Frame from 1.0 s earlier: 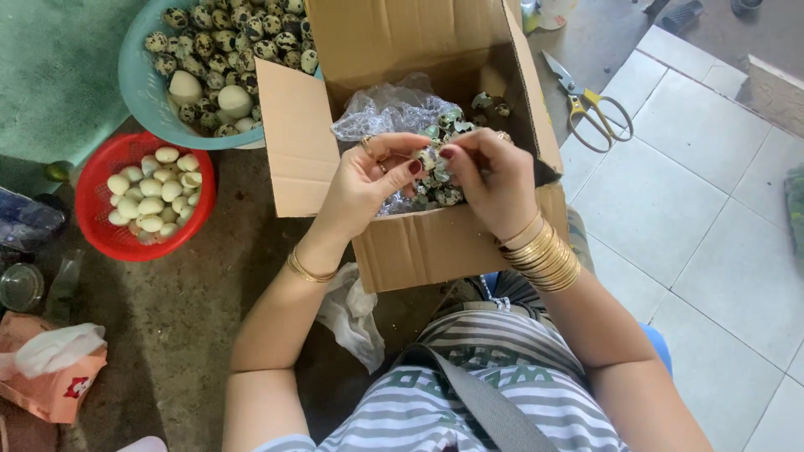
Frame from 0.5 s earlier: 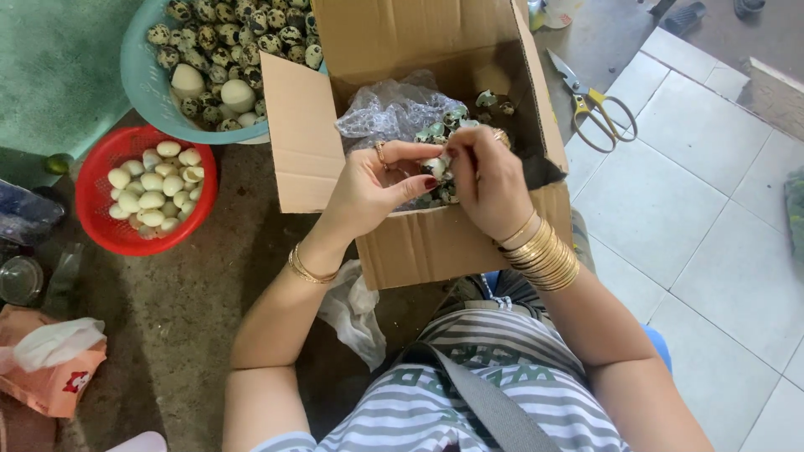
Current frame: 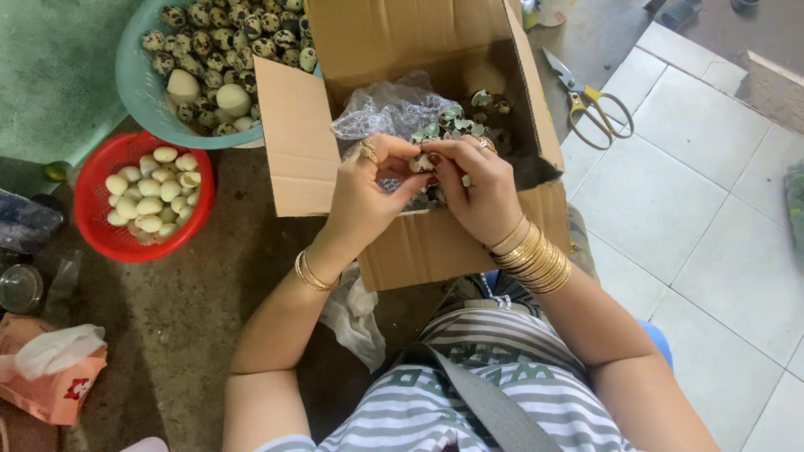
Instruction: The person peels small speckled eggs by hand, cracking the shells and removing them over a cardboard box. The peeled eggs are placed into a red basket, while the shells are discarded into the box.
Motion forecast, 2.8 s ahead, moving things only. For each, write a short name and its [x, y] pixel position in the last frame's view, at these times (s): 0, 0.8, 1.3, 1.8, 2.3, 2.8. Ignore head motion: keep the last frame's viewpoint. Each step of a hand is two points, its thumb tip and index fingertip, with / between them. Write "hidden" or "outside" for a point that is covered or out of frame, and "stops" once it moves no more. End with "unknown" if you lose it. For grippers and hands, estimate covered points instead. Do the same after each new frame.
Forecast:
left hand: [430, 176]/[415, 150] [423, 169]/[403, 150] [430, 173]/[423, 141] [427, 173]/[415, 121] [429, 175]/[416, 114] [426, 193]/[440, 171]
right hand: [435, 155]/[420, 147] [426, 160]/[419, 147] [456, 134]/[443, 136] [433, 152]/[424, 139] [445, 139]/[434, 142] [460, 120]/[454, 128]

